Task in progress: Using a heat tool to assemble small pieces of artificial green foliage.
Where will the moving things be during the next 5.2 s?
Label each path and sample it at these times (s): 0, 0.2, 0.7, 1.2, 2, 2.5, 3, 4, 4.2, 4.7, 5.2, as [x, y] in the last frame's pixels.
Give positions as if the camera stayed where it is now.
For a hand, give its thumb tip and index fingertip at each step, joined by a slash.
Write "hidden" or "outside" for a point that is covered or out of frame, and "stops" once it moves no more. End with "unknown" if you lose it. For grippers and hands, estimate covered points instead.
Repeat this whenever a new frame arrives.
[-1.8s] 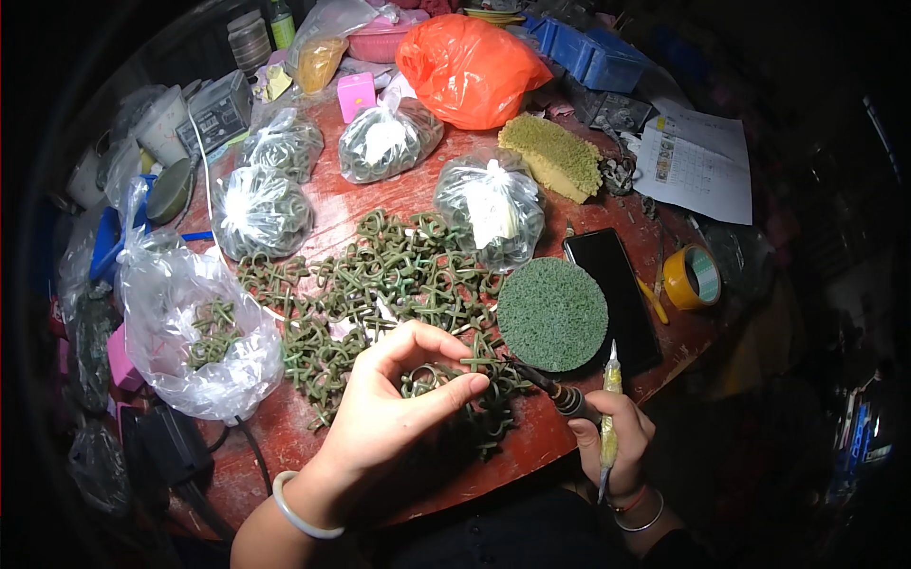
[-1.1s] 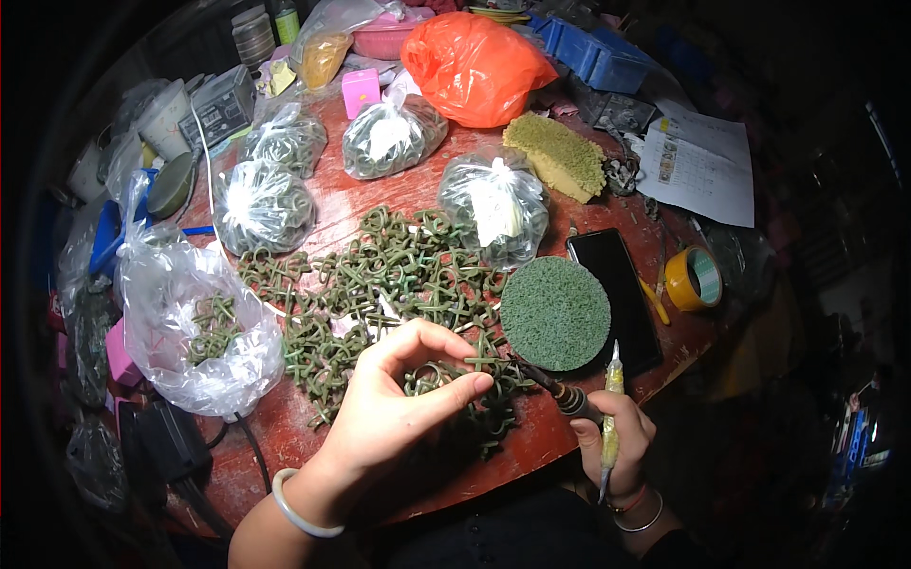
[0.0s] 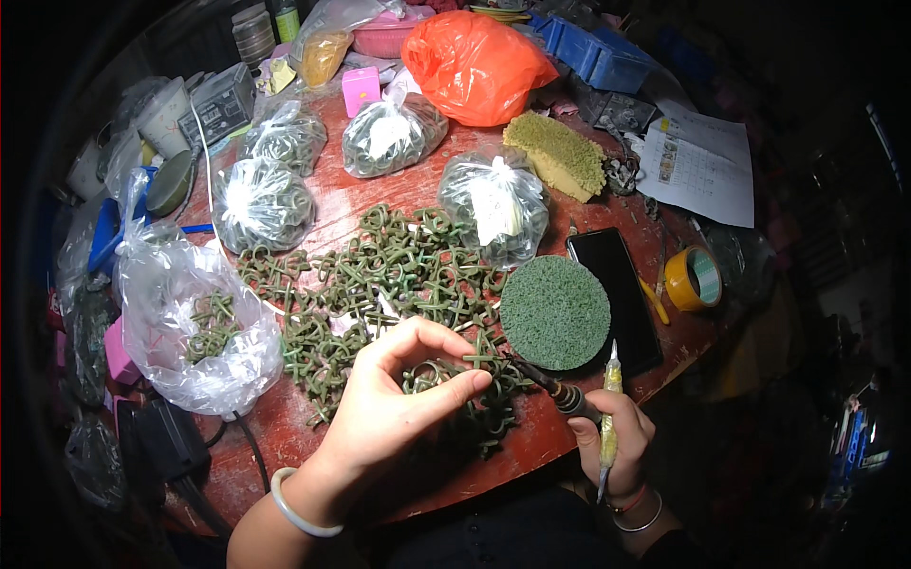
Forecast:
black soldering iron: [565, 397] [565, 397] [581, 392] [682, 387] [630, 399] [628, 353] [598, 369] [568, 402] [568, 401] [571, 399] [578, 399]
yellow-handled craft knife: [609, 415] [609, 415] [616, 413] [640, 372] [599, 381] [626, 361] [650, 395] [612, 413] stops
small green ring-shaped piece with stem: [480, 357] [480, 357] [478, 362] [483, 382] [485, 386] [469, 343] [462, 341] [480, 362] stops
right hand: [566, 417]/[590, 398] [567, 418]/[591, 398] [576, 415]/[596, 397] [630, 383]/[609, 344] [548, 375]/[566, 357] [574, 359]/[578, 332] [608, 391]/[631, 373] [568, 419]/[590, 401] stops

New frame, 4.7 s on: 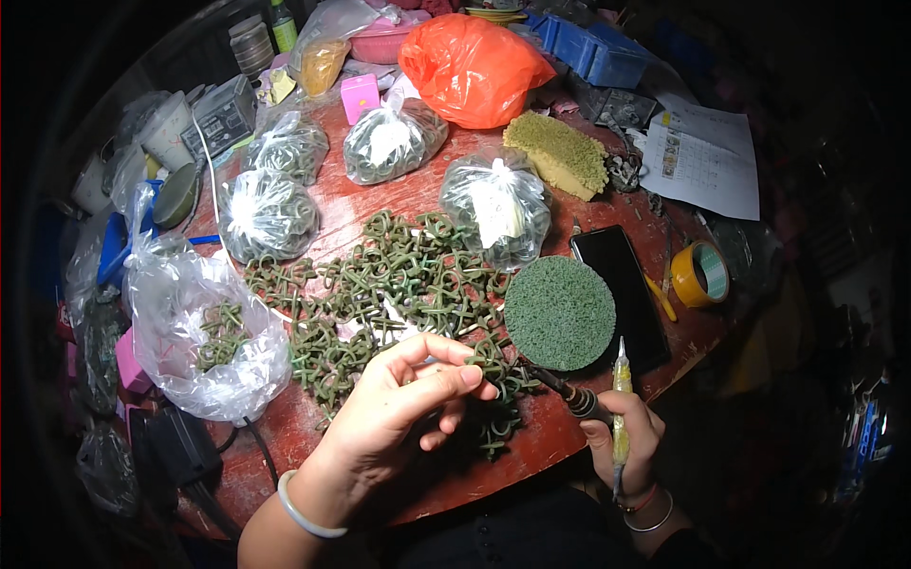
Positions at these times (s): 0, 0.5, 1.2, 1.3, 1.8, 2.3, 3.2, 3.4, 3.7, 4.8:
black soldering iron: [578, 400] [585, 399] [612, 377] [611, 377] [591, 395] [581, 389] [606, 386] [576, 400] [570, 398] [569, 398]
yellow-handled craft knife: [622, 413] [623, 412] [656, 404] [655, 404] [630, 411] [623, 409] [645, 404] [619, 411] stops
left hand: [468, 370]/[468, 358] [468, 371]/[467, 359] [461, 354]/[465, 357] [461, 354]/[465, 358] [470, 364]/[472, 361] [481, 380]/[474, 365] [469, 363]/[475, 368] stops
right hand: [577, 420]/[599, 401] [580, 417]/[603, 400] [622, 399]/[641, 388] [622, 399]/[641, 387] [587, 415]/[609, 398] [578, 413]/[602, 392] [605, 409]/[627, 392] [581, 419]/[601, 403] stops

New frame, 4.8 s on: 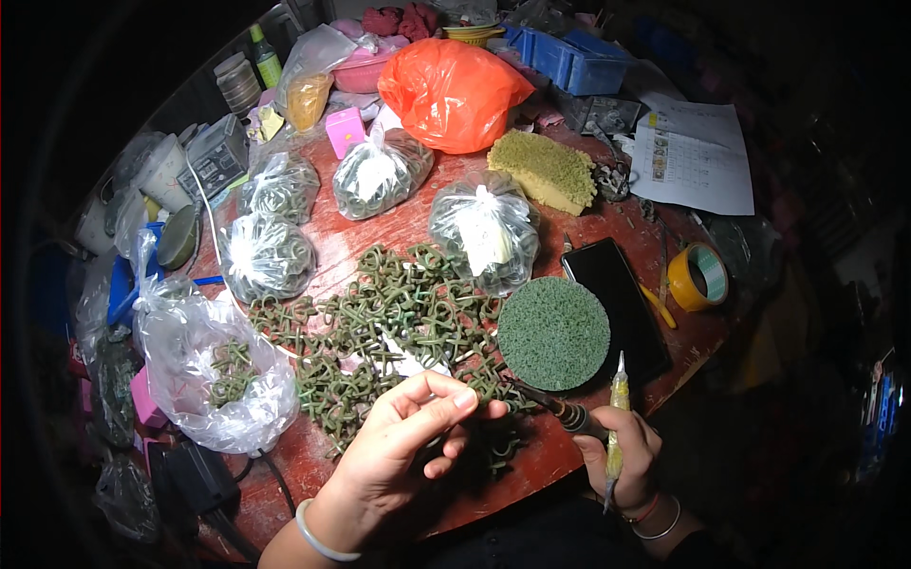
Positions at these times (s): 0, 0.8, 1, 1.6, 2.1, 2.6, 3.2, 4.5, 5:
black soldering iron: [569, 414] [637, 395] [656, 399] [640, 427] [619, 452] [578, 401] [583, 398] [642, 430] [624, 422]
yellow-handled craft knife: [616, 424] [655, 411] [670, 421] [604, 412] [616, 420] [619, 404] [623, 400] [624, 410] [611, 408]
small green ring-shaped piece with stem: [483, 393] [473, 382] [482, 386] [495, 415] [500, 415] [514, 429] [517, 425] [507, 424] [506, 409]
left hand: [461, 396]/[466, 397] [453, 385]/[466, 383] [466, 391]/[475, 382] [471, 417]/[490, 397] [476, 417]/[487, 402] [493, 438]/[498, 416] [498, 441]/[497, 423] [491, 439]/[477, 411] [476, 425]/[474, 416]
right hand: [579, 432]/[597, 417] [592, 426]/[618, 372] [601, 416]/[615, 377] [568, 422]/[575, 398] [559, 424]/[567, 408] [548, 408]/[555, 376] [544, 417]/[552, 382] [581, 419]/[585, 401] [564, 416]/[573, 383]

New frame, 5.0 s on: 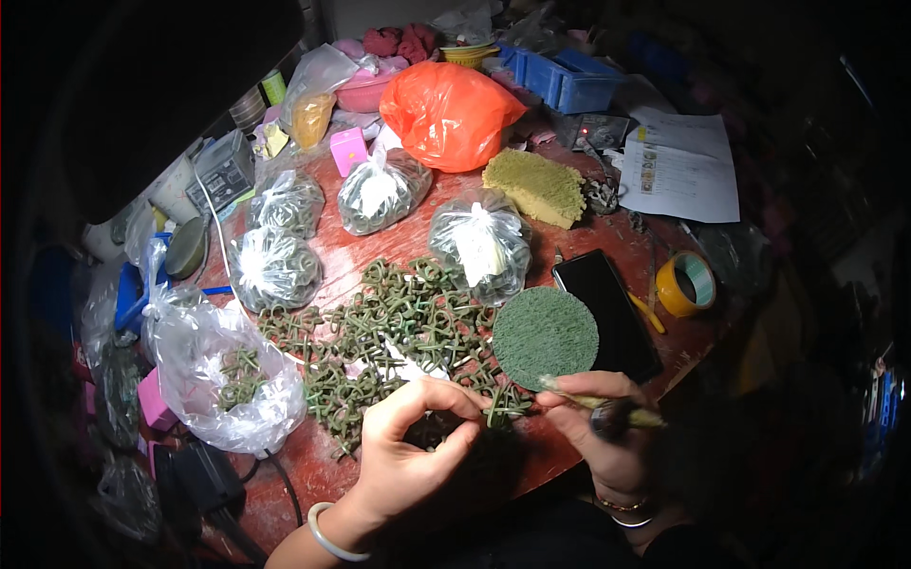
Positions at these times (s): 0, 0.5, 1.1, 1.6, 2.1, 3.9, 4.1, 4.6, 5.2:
black soldering iron: [611, 418] [580, 442] [599, 445] [637, 399] [574, 415] [570, 413] [579, 409] [560, 420] [556, 419]
yellow-handled craft knife: [598, 405] [583, 419] [589, 417] [614, 389] [613, 422] [610, 422] [614, 422] [604, 426] [601, 426]
right hand: [554, 415]/[561, 383] [530, 426]/[539, 398] [533, 427]/[546, 405] [569, 401]/[579, 374] [578, 434]/[589, 409] [572, 433]/[587, 410] [580, 427]/[593, 408] [566, 437]/[579, 415] [565, 436]/[580, 414]

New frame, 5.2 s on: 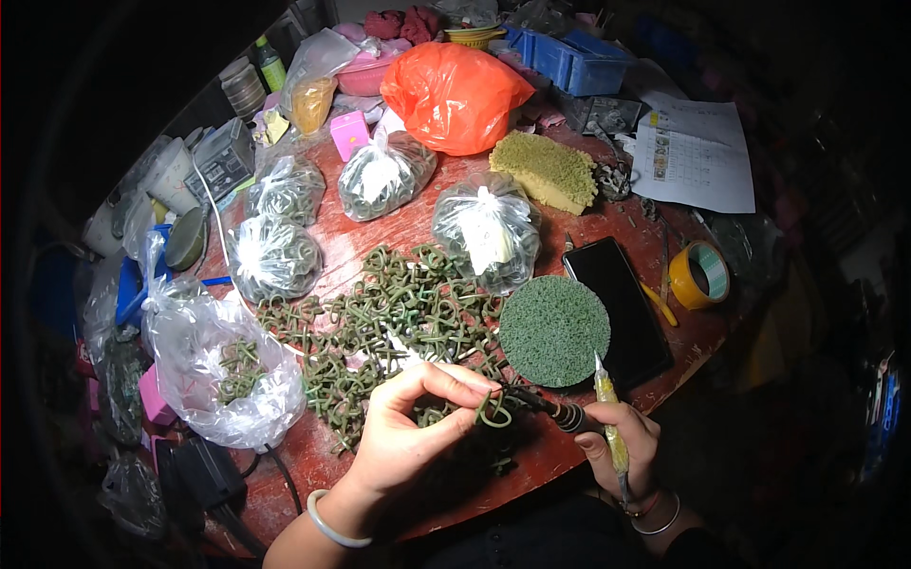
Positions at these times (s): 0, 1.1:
black soldering iron: [565, 415] [586, 401]

